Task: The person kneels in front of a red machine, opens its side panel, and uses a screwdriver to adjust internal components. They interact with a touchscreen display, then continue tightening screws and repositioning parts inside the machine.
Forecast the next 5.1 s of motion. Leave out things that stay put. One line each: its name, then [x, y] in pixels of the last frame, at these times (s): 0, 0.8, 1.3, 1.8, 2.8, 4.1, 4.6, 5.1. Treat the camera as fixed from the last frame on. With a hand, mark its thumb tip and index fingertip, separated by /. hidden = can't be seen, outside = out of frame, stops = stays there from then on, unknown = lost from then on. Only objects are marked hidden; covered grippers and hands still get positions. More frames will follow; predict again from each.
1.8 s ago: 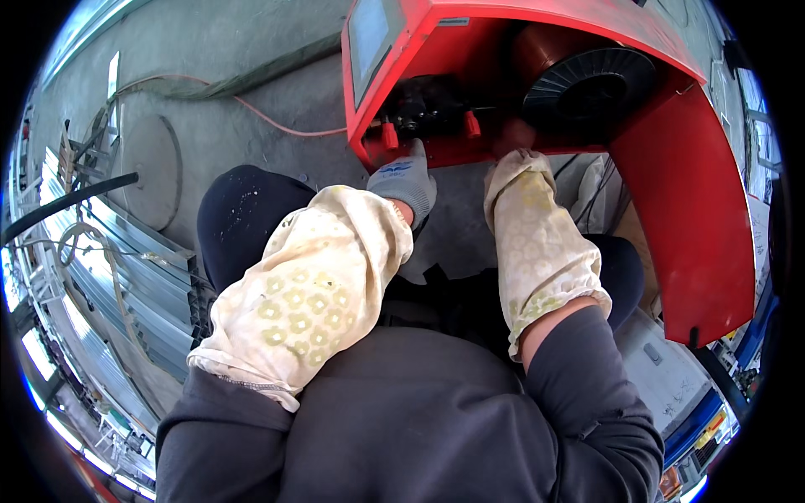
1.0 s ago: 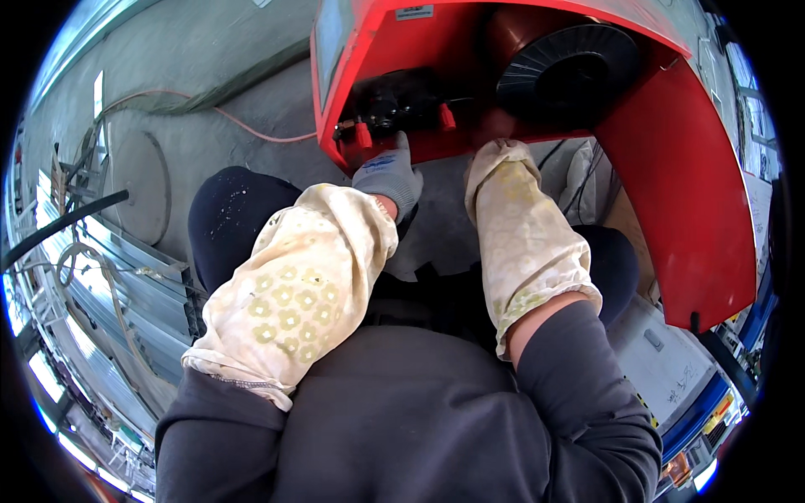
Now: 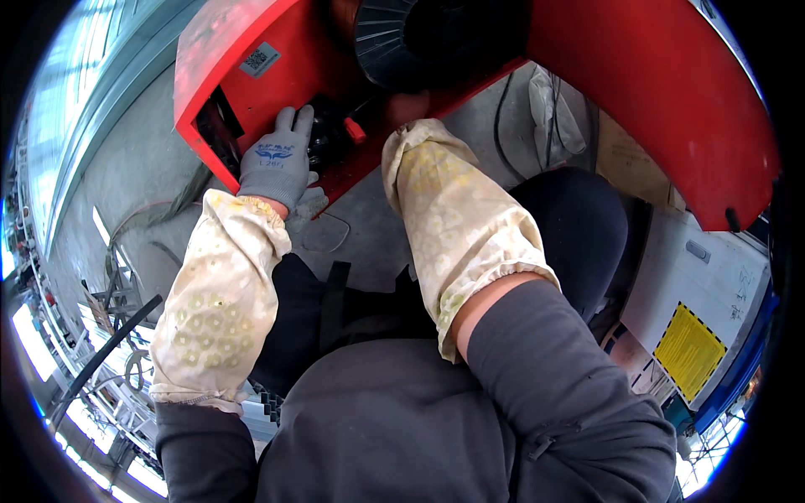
left hand: [305, 168]/[305, 112] [352, 169]/[328, 130] [359, 170]/[329, 131] [351, 168]/[330, 130] [356, 163]/[325, 128] [355, 177]/[309, 150] [349, 176]/[307, 151] [348, 180]/[309, 155]
right hand: [407, 96]/[403, 95] [406, 107]/[402, 102] [409, 107]/[405, 101] [390, 100]/[391, 105] [389, 89]/[386, 85] [393, 89]/[390, 85] [384, 85]/[387, 83] [394, 90]/[393, 82]

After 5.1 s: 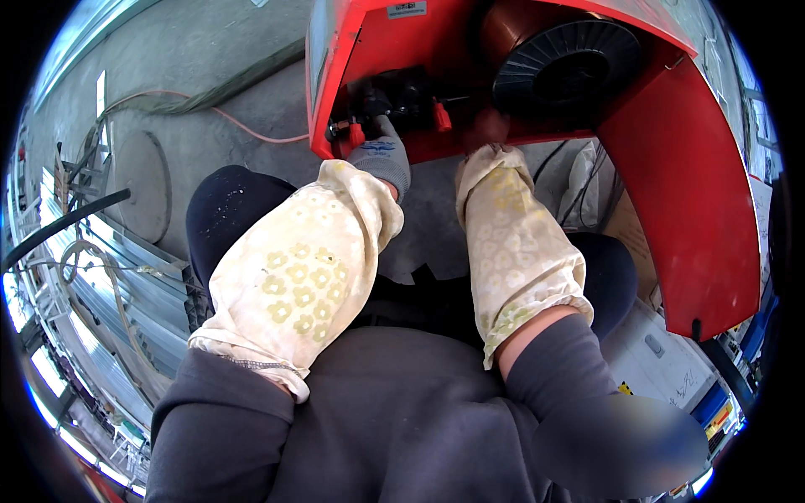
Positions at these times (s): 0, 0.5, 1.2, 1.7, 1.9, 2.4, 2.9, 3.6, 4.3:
clear plastic screen film: hidden [318, 29] [318, 29] [318, 29] [318, 29] [318, 29] [318, 29] [318, 29] outside
left hand: [394, 159]/[367, 117] [393, 158]/[366, 120] [398, 158]/[370, 124] [420, 171]/[401, 125] [418, 188]/[413, 161] [291, 100]/[298, 82] [320, 72]/[333, 26] [317, 100]/[338, 47] [349, 89]/[369, 20]
right hand: [469, 100]/[470, 92] [460, 104]/[463, 95] [461, 108]/[467, 92] [482, 117]/[480, 98] [491, 119]/[490, 102] [498, 114]/[499, 96] [500, 122]/[502, 103] [502, 131]/[504, 111] [505, 141]/[508, 122]

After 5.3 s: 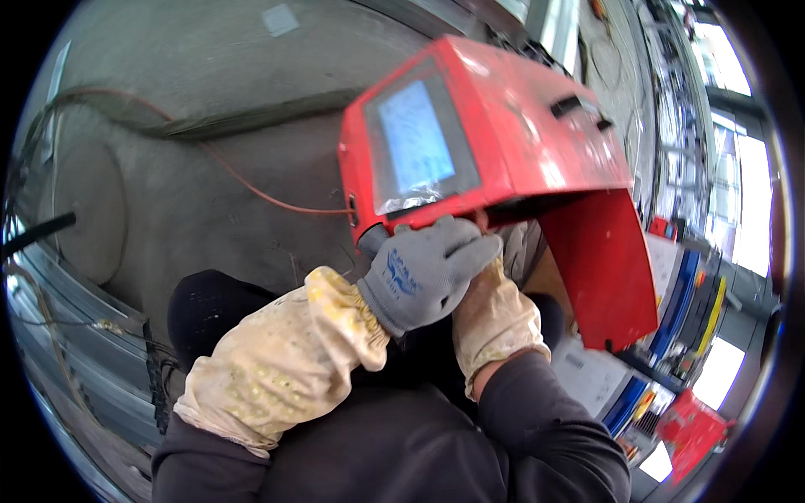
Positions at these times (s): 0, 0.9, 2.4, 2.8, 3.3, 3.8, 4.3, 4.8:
red tension lever knob: [452, 216] [452, 216] [434, 202] [430, 185] [443, 189] stops
left hand: [460, 263]/[491, 240] [434, 228]/[417, 185] [435, 211]/[421, 178] [428, 203]/[417, 166] [422, 277]/[406, 255] [398, 254]/[370, 242] [384, 240]/[375, 228] [381, 262]/[372, 257]
right hand: [456, 215]/[463, 201] [455, 186]/[456, 188] [449, 186]/[451, 180] [449, 188]/[443, 185] [443, 188]/[443, 183] [387, 224]/[376, 201] [393, 228]/[385, 188] [386, 230]/[387, 195]

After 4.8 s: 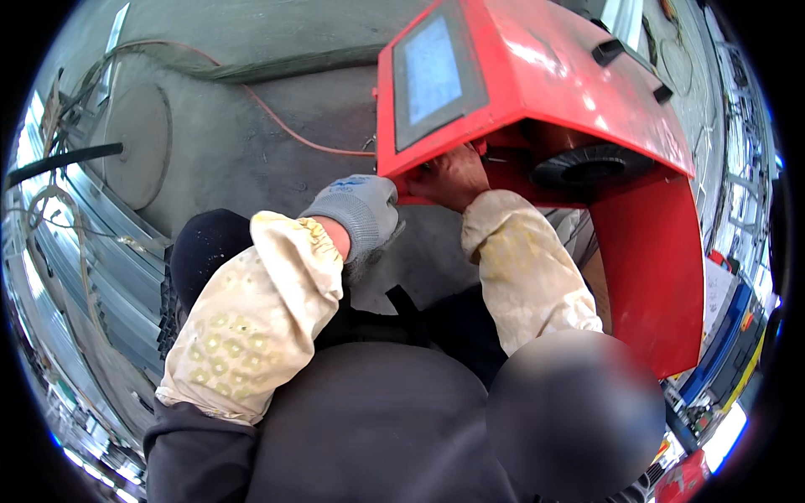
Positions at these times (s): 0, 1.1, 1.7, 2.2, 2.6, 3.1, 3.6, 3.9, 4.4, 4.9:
left hand: [393, 206]/[388, 202] [376, 102]/[401, 63] [378, 89]/[408, 55] [369, 88]/[394, 53] [379, 83]/[397, 52] [377, 87]/[397, 53] [391, 93]/[413, 62] [388, 88]/[414, 59] [377, 77]/[421, 58] [323, 138]/[332, 121]
right hand: [412, 180]/[417, 143] [439, 138]/[435, 113] [432, 267]/[432, 245] [404, 296]/[405, 271] [395, 293]/[393, 267] [399, 291]/[392, 261] [402, 282]/[392, 246] [407, 272]/[399, 236] [415, 261]/[409, 228] [470, 204]/[477, 191]

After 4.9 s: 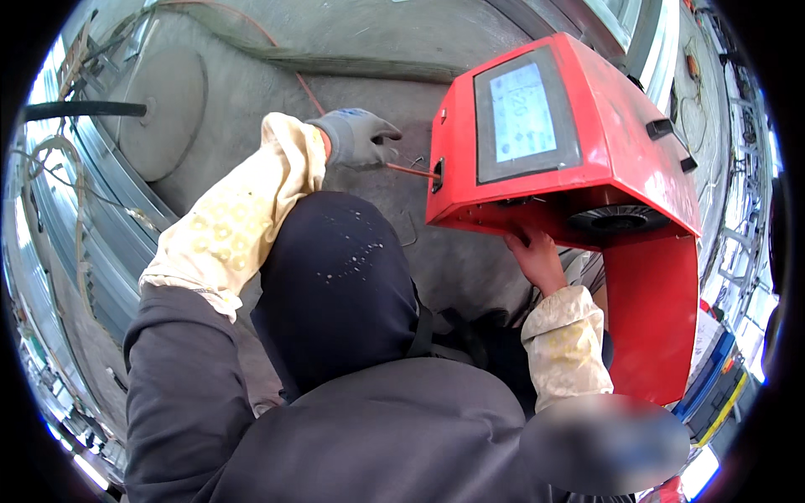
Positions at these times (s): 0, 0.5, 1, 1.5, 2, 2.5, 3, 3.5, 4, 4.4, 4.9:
orange wire feed tube: [405, 169] [421, 174] [426, 175] [414, 171] [421, 173] stops
left hand: [389, 151]/[395, 134] [406, 172]/[411, 166] [414, 174]/[416, 169] [407, 162]/[412, 151] [459, 128]/[504, 118] [476, 122]/[500, 117] [455, 119]/[497, 109] [454, 134]/[501, 119] [452, 125]/[503, 118] [457, 123]/[510, 121] [455, 137]/[502, 118]
right hand: [511, 238]/[516, 226] [510, 251]/[513, 243] [503, 257]/[506, 245] [508, 246]/[512, 234] [504, 256]/[506, 242] [521, 240]/[519, 231] [532, 213]/[538, 203] [530, 214]/[534, 201] [534, 210]/[535, 199] [533, 210]/[539, 200] [527, 214]/[534, 205]

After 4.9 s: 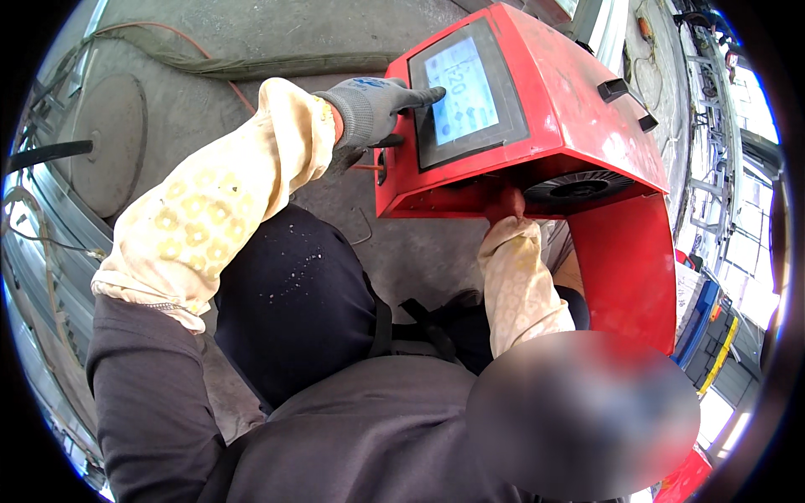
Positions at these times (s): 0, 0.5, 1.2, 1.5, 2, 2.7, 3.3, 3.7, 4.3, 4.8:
orange wire feed tube: [365, 167] [365, 167] [363, 166] [364, 167] [376, 169] [370, 173] [371, 168] [369, 166] [298, 137] [304, 139]
left hand: [391, 124]/[438, 97] [389, 115]/[431, 97] [349, 172]/[354, 163] [351, 172]/[356, 167] [360, 175]/[380, 171] [368, 178]/[374, 169] [375, 171]/[375, 174] [375, 172]/[371, 173] [369, 173]/[378, 163] [368, 171]/[372, 162]
right hand: [482, 190]/[489, 180] [484, 186]/[489, 175] [496, 187]/[500, 176] [497, 185]/[501, 174] [498, 193]/[501, 182] [497, 203]/[500, 190] [496, 187]/[497, 175] [498, 179]/[494, 170] [472, 187]/[466, 184] [489, 169]/[491, 171]

